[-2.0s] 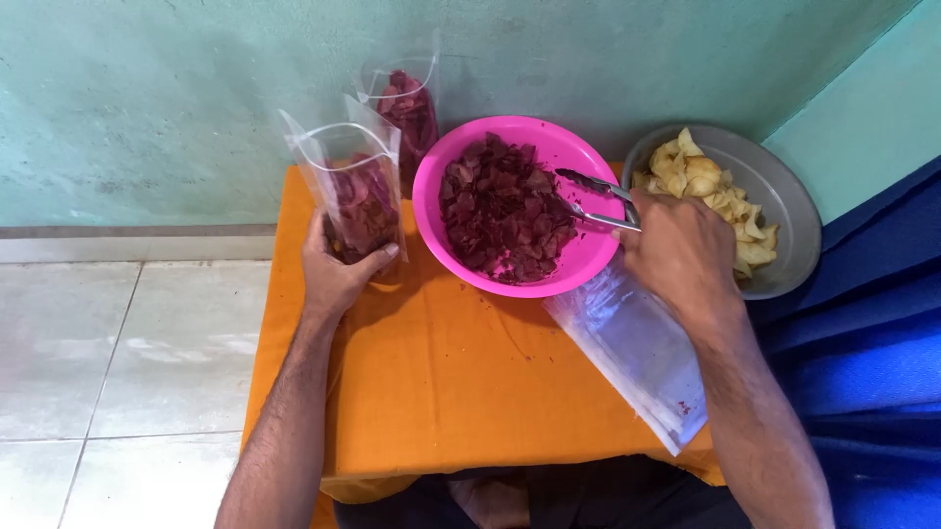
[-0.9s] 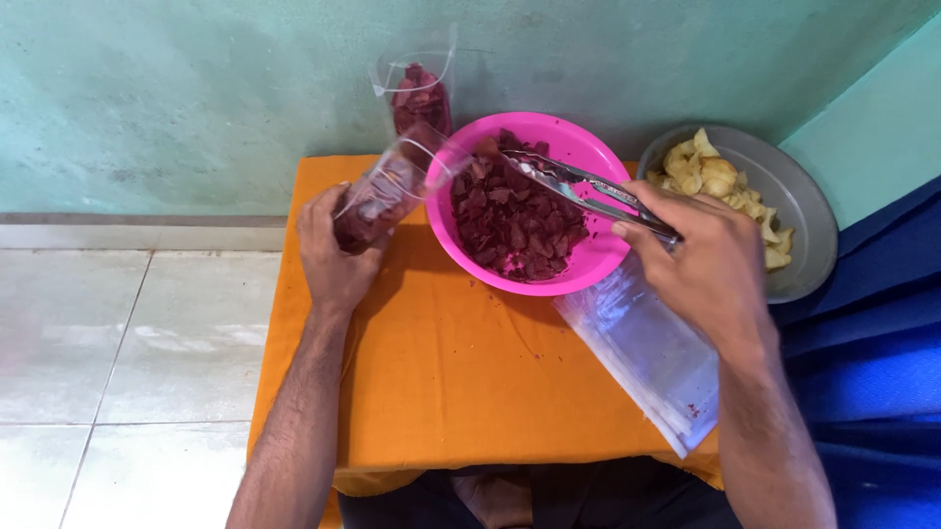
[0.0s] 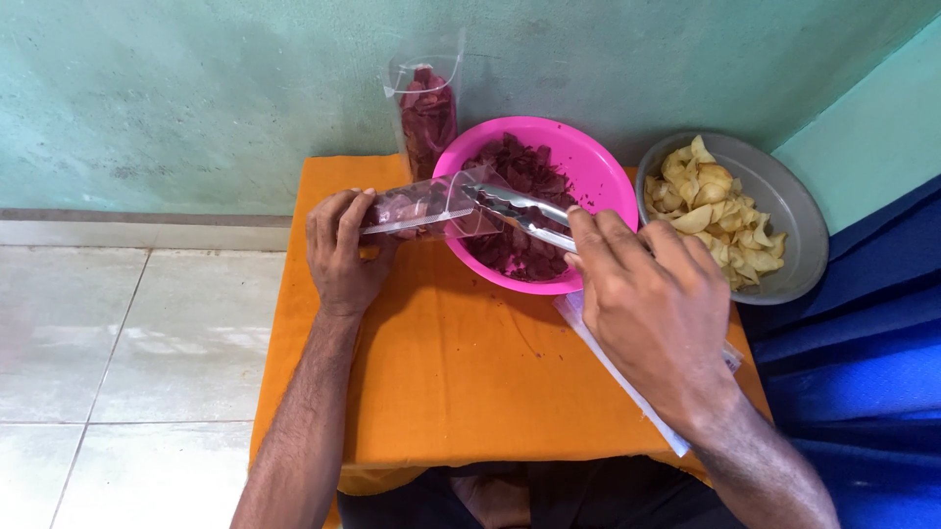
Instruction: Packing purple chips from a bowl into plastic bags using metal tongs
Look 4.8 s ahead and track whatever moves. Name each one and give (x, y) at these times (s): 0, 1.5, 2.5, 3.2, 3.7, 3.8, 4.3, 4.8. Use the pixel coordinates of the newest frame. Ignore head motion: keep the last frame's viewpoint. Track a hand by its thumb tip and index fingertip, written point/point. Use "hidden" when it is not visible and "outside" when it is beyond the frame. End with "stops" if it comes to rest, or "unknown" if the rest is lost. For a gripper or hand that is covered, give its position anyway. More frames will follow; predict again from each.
clear plastic pouch of purple chips: (419, 209) (392, 198) (413, 229) (417, 229) (379, 197) (357, 197) (372, 207) (381, 205)
metal tongs: (532, 215) (587, 216) (567, 264) (496, 235) (582, 198) (590, 194) (602, 224) (599, 216)
left hand: (389, 219)/(368, 192) (428, 252)/(381, 203) (366, 230)/(366, 192) (360, 230)/(374, 189) (395, 233)/(342, 190) (411, 243)/(350, 198) (422, 250)/(361, 193) (408, 228)/(368, 204)
right hand: (580, 245)/(578, 206) (607, 243)/(605, 213) (609, 299)/(607, 249) (529, 261)/(525, 231) (603, 239)/(623, 177) (609, 237)/(631, 184) (610, 254)/(622, 217) (618, 243)/(619, 212)

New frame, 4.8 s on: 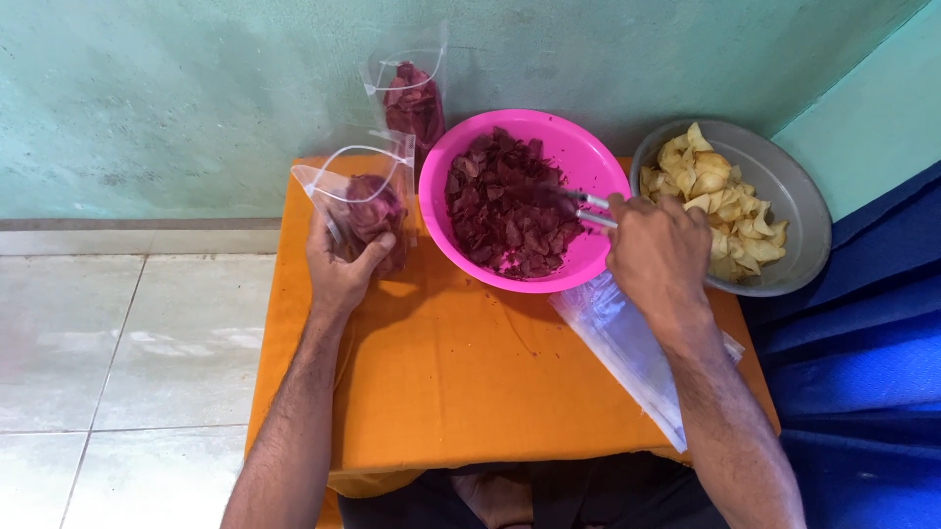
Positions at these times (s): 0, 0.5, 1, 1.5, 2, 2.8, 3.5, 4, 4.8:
metal tongs: (591, 209) (604, 196) (589, 212) (573, 208) (583, 193) (579, 190) (550, 228) (587, 228) (547, 239)
left hand: (394, 228)/(351, 205) (382, 221)/(356, 219) (384, 223)/(350, 217) (390, 230)/(355, 211) (388, 232)/(357, 215) (394, 230)/(359, 218) (404, 238)/(366, 217) stops
right hand: (611, 235)/(612, 203) (617, 227)/(624, 193) (608, 241)/(611, 211) (584, 244)/(586, 198) (595, 233)/(608, 187) (591, 231)/(607, 186) (568, 258)/(583, 253) (596, 255)/(616, 261) (573, 245)/(599, 275)

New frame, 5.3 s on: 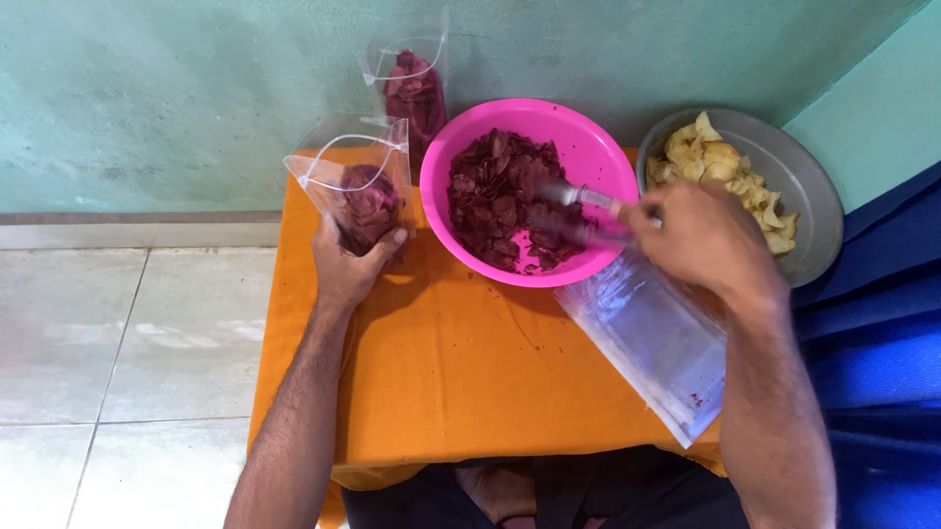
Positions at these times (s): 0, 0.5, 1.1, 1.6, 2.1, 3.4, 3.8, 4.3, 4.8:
clear plastic pouch of purple chips: (359, 191) (361, 193) (360, 190) (358, 191) (359, 190) (378, 209) (399, 223) (371, 199) (331, 193)
metal tongs: (591, 216) (554, 200) (593, 165) (585, 229) (572, 193) (553, 224) (511, 237) (556, 208) (591, 195)
left hand: (406, 233)/(369, 210) (403, 234)/(368, 209) (408, 232)/(369, 210) (405, 237)/(368, 213) (403, 236)/(367, 210) (359, 220)/(341, 184) (370, 206)/(359, 186) (377, 214)/(333, 182) (364, 218)/(330, 208)
right hand: (631, 230)/(637, 259) (574, 215)/(586, 240) (626, 183)/(625, 205) (593, 259)/(598, 212) (586, 227)/(583, 189) (603, 263)/(598, 226) (539, 264)/(534, 228) (587, 253)/(590, 196) (611, 228)/(606, 189)

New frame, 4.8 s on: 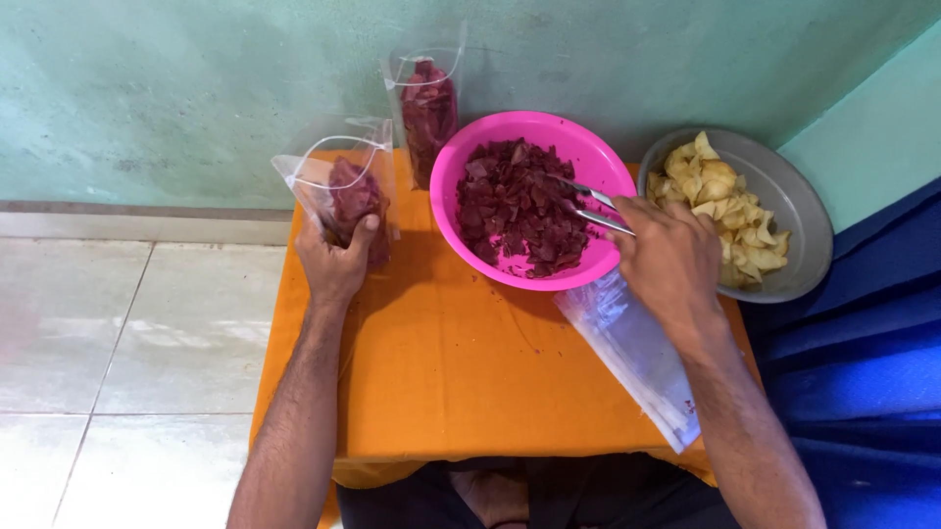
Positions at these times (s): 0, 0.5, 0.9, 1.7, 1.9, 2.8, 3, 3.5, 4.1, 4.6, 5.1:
clear plastic pouch of purple chips: (346, 193) (345, 190) (348, 188) (353, 189) (353, 190) (353, 189) (353, 188) (397, 210) (418, 224) (389, 206) (355, 197)
metal tongs: (595, 206) (581, 167) (543, 189) (541, 209) (548, 206) (570, 180) (568, 174) (566, 188) (481, 231) (567, 198) (573, 217)
left hand: (376, 218)/(342, 207) (390, 225)/(349, 208) (388, 221)/(347, 205) (391, 227)/(351, 213) (393, 227)/(349, 210) (392, 225)/(350, 212) (392, 224)/(352, 212) (393, 219)/(365, 191) (402, 230)/(387, 195) (417, 231)/(362, 189) (390, 225)/(342, 175)
right hand: (614, 238)/(611, 200) (608, 201)/(603, 169) (566, 221)/(561, 187) (561, 234)/(553, 205) (574, 235)/(567, 207) (591, 210)/(589, 179) (590, 200)/(588, 174) (622, 215)/(632, 184) (555, 239)/(510, 222) (596, 238)/(606, 192) (586, 251)/(595, 210)

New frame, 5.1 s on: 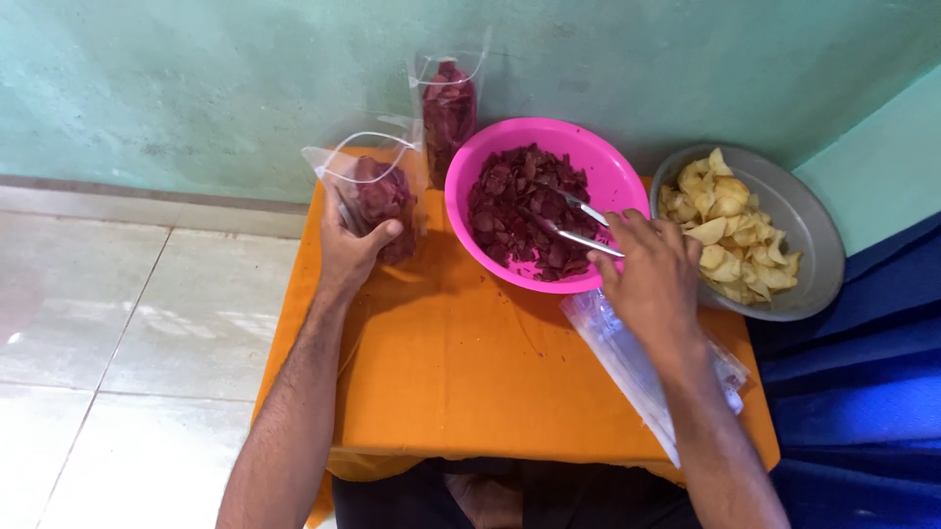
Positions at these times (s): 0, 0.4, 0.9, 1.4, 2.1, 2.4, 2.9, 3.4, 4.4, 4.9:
clear plastic pouch of purple chips: (373, 191) (392, 205) (403, 206) (404, 209) (396, 214) (399, 212) (394, 216) (395, 218) (377, 208) (372, 202)
metal tongs: (585, 225) (605, 237) stops
left hand: (405, 221)/(362, 170) (393, 205)/(382, 212) (309, 203)/(342, 163) (321, 203)/(355, 172) (389, 234)/(391, 191) (423, 256)/(391, 161) (427, 249)/(401, 206) (428, 263)/(405, 202) (406, 230)/(392, 204) (383, 219)/(378, 201)
right hand: (596, 259)/(608, 219) (447, 335)/(450, 272) (385, 274)/(418, 211) (387, 270)/(416, 215) (381, 282)/(401, 226) (378, 282)/(401, 228) (372, 291)/(392, 233) (386, 290)/(400, 243) (393, 287)/(415, 232) (395, 281)/(412, 228)

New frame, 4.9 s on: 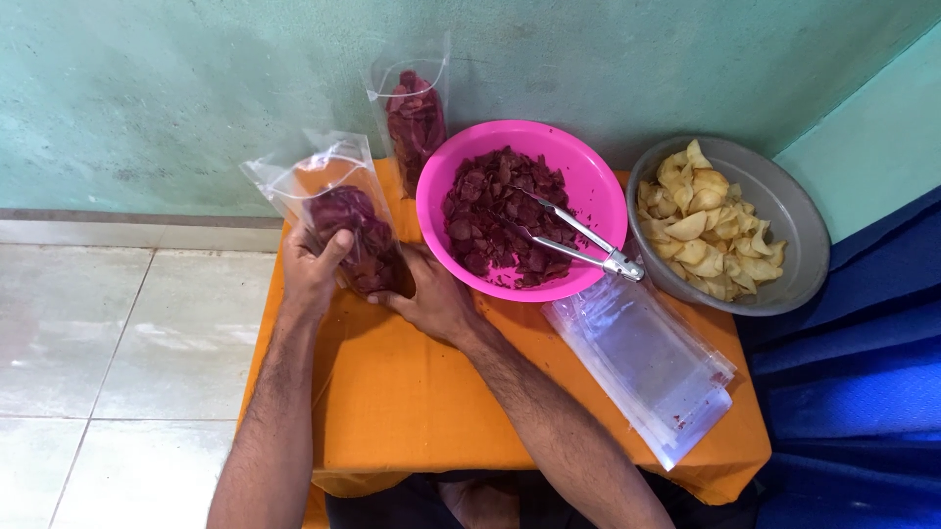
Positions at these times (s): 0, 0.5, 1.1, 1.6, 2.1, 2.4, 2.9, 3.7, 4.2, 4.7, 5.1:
clear plastic pouch of purple chips: (338, 217) (331, 220) (329, 220) (334, 224) (333, 227) (348, 222) (352, 236) (371, 227) (328, 226) (320, 216) (327, 216)
left hand: (350, 235)/(346, 216) (299, 222)/(336, 189) (331, 244)/(336, 198) (320, 238)/(347, 203) (313, 247)/(347, 195) (287, 243)/(323, 188) (285, 240)/(336, 188) (384, 254)/(362, 225) (367, 256)/(336, 213) (290, 233)/(303, 178) (341, 254)/(336, 193)
right hand: (368, 297)/(383, 241) (363, 313)/(374, 254) (355, 325)/(367, 254) (356, 314)/(373, 250) (361, 308)/(377, 248) (360, 297)/(385, 246) (363, 298)/(387, 243) (358, 289)/(387, 234) (363, 304)/(383, 231) (358, 311)/(378, 240) (367, 293)/(381, 240)

